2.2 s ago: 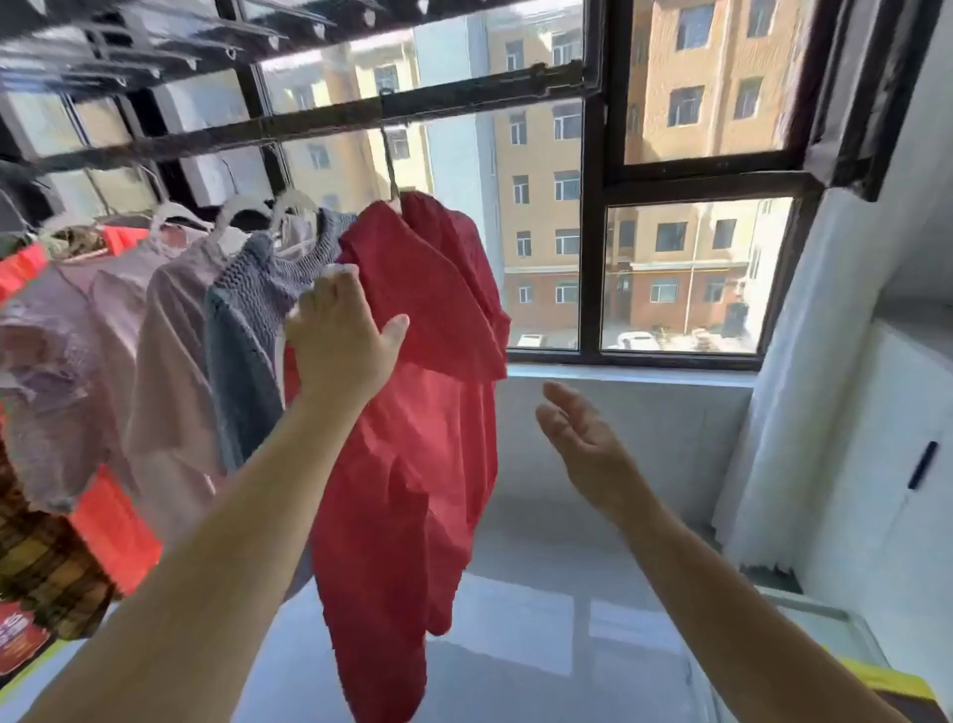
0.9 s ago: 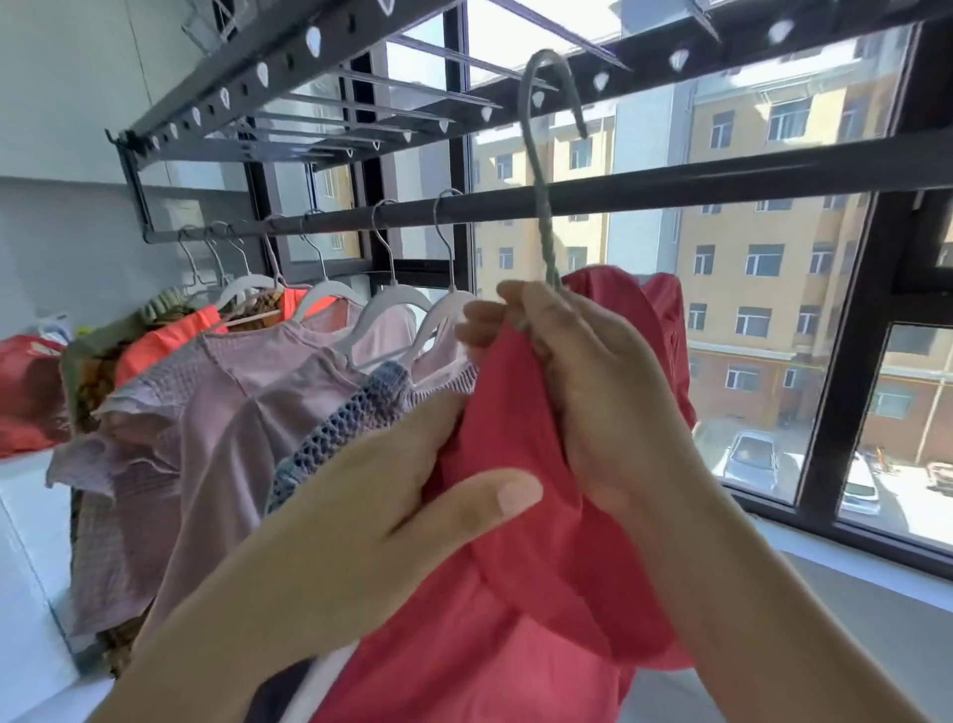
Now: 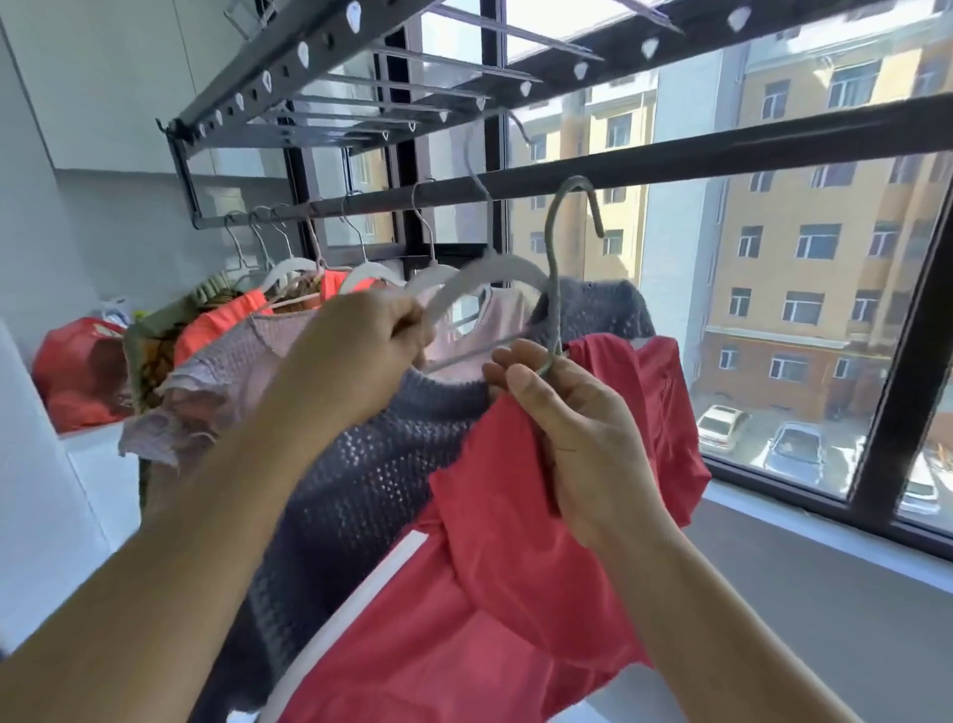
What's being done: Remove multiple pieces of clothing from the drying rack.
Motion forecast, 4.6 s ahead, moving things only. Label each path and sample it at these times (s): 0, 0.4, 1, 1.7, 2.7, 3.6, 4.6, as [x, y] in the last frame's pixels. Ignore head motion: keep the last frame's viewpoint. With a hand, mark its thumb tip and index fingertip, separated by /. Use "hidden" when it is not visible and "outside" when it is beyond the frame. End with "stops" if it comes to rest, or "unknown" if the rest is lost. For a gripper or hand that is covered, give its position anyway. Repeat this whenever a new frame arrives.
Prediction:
red hooded jacket on hanger: [499, 566] [516, 621] [498, 628] [483, 607] [384, 526] [353, 415] [299, 449]
gray-blue knit sweater on hanger: [350, 499] [598, 390] [371, 614] [350, 592] [300, 519] [303, 447] [285, 481]
dusty pink T-shirt on hanger: [484, 335] [484, 335] [484, 335] [355, 427] [258, 478] [250, 382] hidden
light pink top on hanger: [283, 350] [283, 350] [283, 350] [283, 350] [283, 350] [256, 362] hidden
left hand: [436, 323]/[434, 339] [533, 493]/[488, 469] [462, 459]/[453, 448] [333, 312]/[337, 321] [308, 348]/[323, 351] [270, 300]/[292, 292] [259, 386]/[294, 377]
right hand: [515, 375]/[503, 347] [490, 413]/[473, 414] [491, 406]/[471, 402] [456, 418]/[447, 407] [387, 363]/[377, 354] [320, 325]/[335, 328] [273, 370]/[277, 348]

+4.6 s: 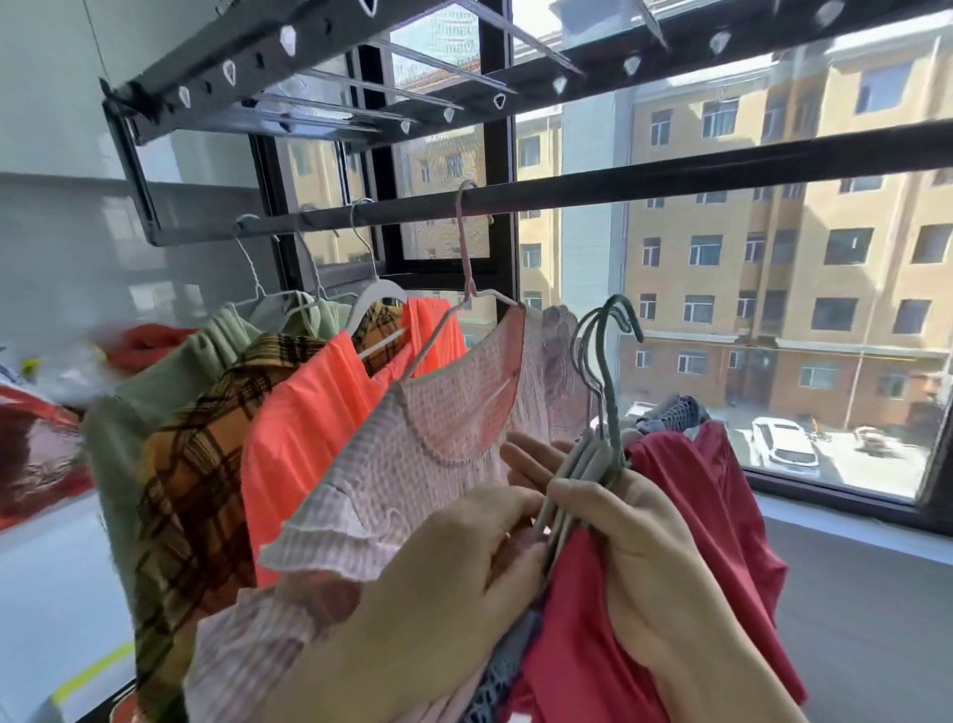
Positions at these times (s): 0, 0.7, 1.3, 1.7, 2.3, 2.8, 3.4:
red hooded jacket on hanger: [610, 641] [606, 609] [565, 585] [535, 553] [482, 561] [495, 557] [481, 566]
gray-blue knit sweater on hanger: [503, 671] [552, 636] [492, 609] [459, 576] [403, 586] [425, 594] [409, 596]
dusty pink T-shirt on hanger: hidden [529, 624] [466, 609] [432, 561] [373, 573] [400, 580] [381, 584]
light pink top on hanger: hidden [503, 619] [443, 597] [396, 555] [341, 566] [372, 568] [350, 577]
pink checked ruffled blouse on hanger: [410, 477] [423, 530] [372, 535] [303, 539] [325, 588] [344, 586] [321, 597]
bright orange top on hanger: [313, 425] [313, 425] [313, 425] [313, 425] [313, 425] [355, 476] [312, 488]
left hand: [563, 543]/[582, 504] [441, 383]/[442, 385] [390, 376]/[403, 371] [347, 411]/[362, 397] [398, 488]/[442, 468] [348, 354]/[344, 346] [314, 383]/[336, 370]
right hand: [552, 498]/[512, 446] [564, 468]/[526, 469] [531, 433]/[494, 430] [515, 401]/[467, 397] [464, 441]/[418, 430] [468, 468]/[427, 453] [462, 467]/[420, 458]

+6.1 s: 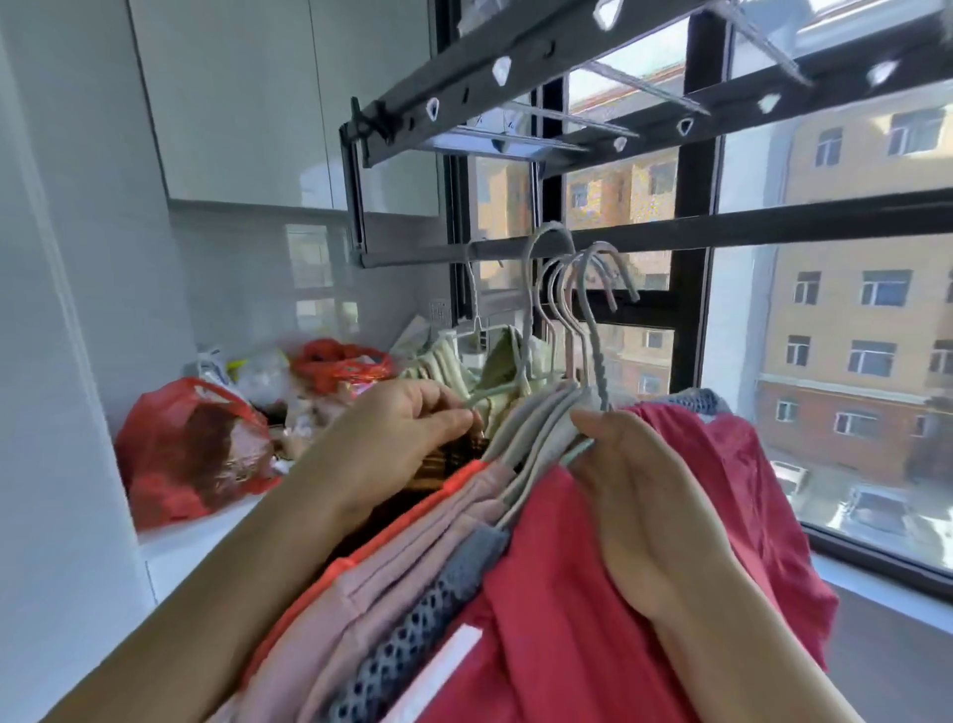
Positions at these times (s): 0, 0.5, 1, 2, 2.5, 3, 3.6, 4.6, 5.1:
red hooded jacket on hanger: [573, 611] [520, 627] hidden hidden hidden hidden hidden hidden hidden
light pink top on hanger: [335, 619] [352, 634] hidden hidden hidden hidden hidden hidden hidden
bright orange top on hanger: [365, 552] [325, 621] hidden hidden hidden hidden hidden hidden hidden
left hand: [475, 407]/[483, 425] [489, 467]/[508, 476] unknown
right hand: [598, 462]/[546, 437] [548, 457]/[497, 432] unknown

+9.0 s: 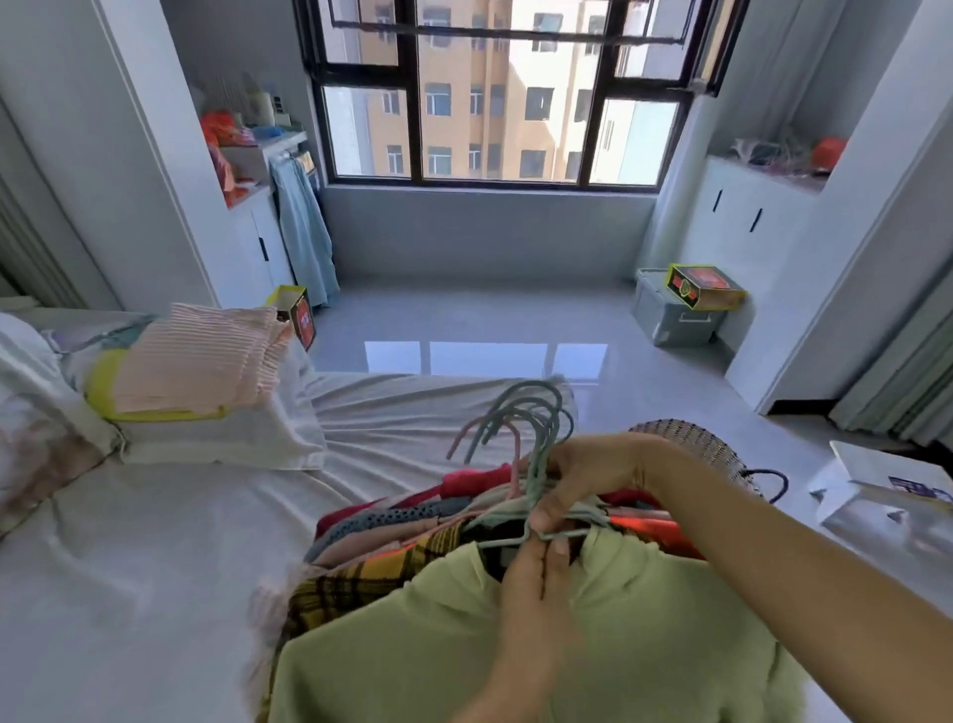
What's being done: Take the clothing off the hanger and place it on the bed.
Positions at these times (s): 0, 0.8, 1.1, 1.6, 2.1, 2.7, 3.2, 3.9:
red hooded jacket on hanger: [454, 487] [491, 460] stops
gray-blue knit sweater on hanger: [380, 520] [429, 481] [429, 481] [429, 481] [429, 481] hidden hidden hidden
dusty pink T-shirt on hanger: [372, 541] [435, 484] [435, 484] [435, 484] [435, 484] hidden hidden hidden
light pink top on hanger: [360, 555] [429, 487] [429, 487] [429, 487] [429, 487] hidden hidden hidden
pink checked ruffled blouse on hanger: [276, 611] [364, 543] [364, 543] [364, 543] [364, 543] hidden hidden hidden
bright orange top on hanger: [655, 534] [573, 496] [561, 490] stops
yellow plaid shirt on hanger: [350, 589] [371, 567] stops
light green lettered hoodie: [551, 656] [504, 520] [501, 534] [507, 558] [506, 533] [505, 525] [519, 623] [356, 452]
green wire hanger: [536, 529] [501, 466] [494, 472] [494, 472] [518, 466] [537, 450] [572, 520] [472, 368]
left hand: [570, 538]/[585, 516] [516, 462]/[516, 470] [450, 489]/[438, 479] [444, 509]/[434, 507] [461, 482]/[453, 489] [439, 465]/[439, 463] [396, 531]/[398, 537] [280, 352]/[275, 359]
right hand: [522, 536]/[511, 508] [518, 450]/[519, 438] [551, 498]/[558, 489] [551, 503]/[559, 487] [533, 475]/[533, 455] [515, 449]/[526, 465] [543, 513]/[553, 534] [432, 367]/[431, 390]

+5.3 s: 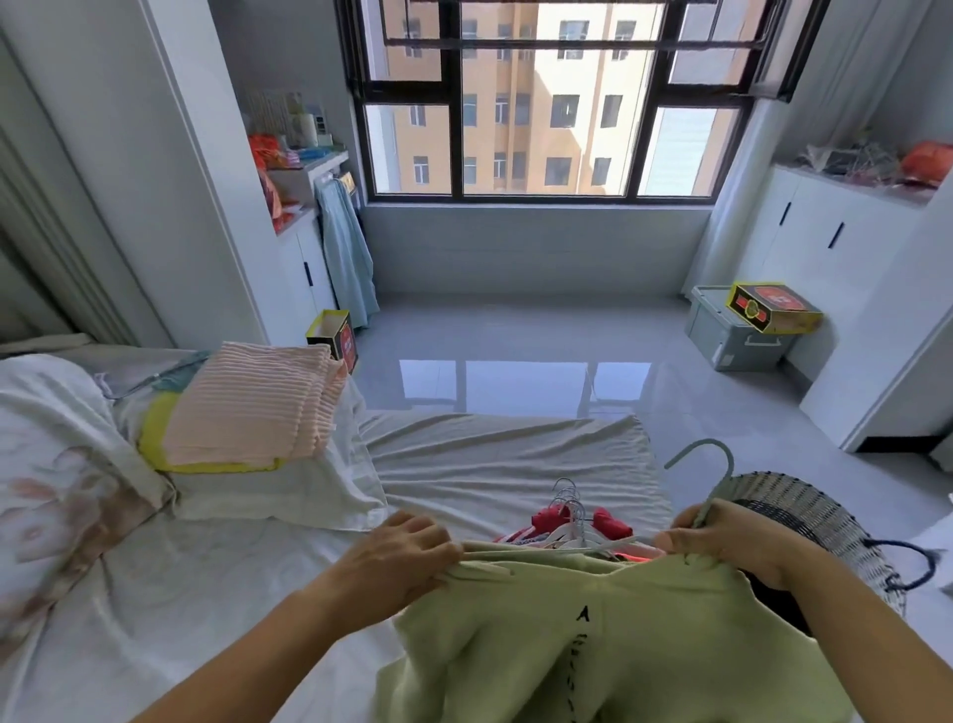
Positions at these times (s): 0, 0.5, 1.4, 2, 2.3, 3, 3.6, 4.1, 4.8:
light green lettered hoodie: [603, 641] [595, 638] [491, 667] outside outside [43, 654] [37, 637] [73, 620] [111, 602]
green wire hanger: [677, 537] [658, 521] [595, 609] [520, 577] [390, 570] [266, 380] [268, 529] [281, 499] [283, 489]
left hand: [456, 575]/[456, 564] [424, 566]/[459, 546] [401, 557]/[407, 551] [361, 641]/[372, 653] [373, 649]/[384, 594] outside/[13, 633] [50, 528]/[51, 518] unknown
right hand: [644, 542]/[668, 557] [641, 526]/[673, 548] [569, 594]/[581, 638] [518, 601]/[519, 628] [369, 558]/[362, 580] [261, 378]/[248, 383] [262, 513]/[257, 512] [272, 479]/[277, 478] [370, 629]/[381, 631]

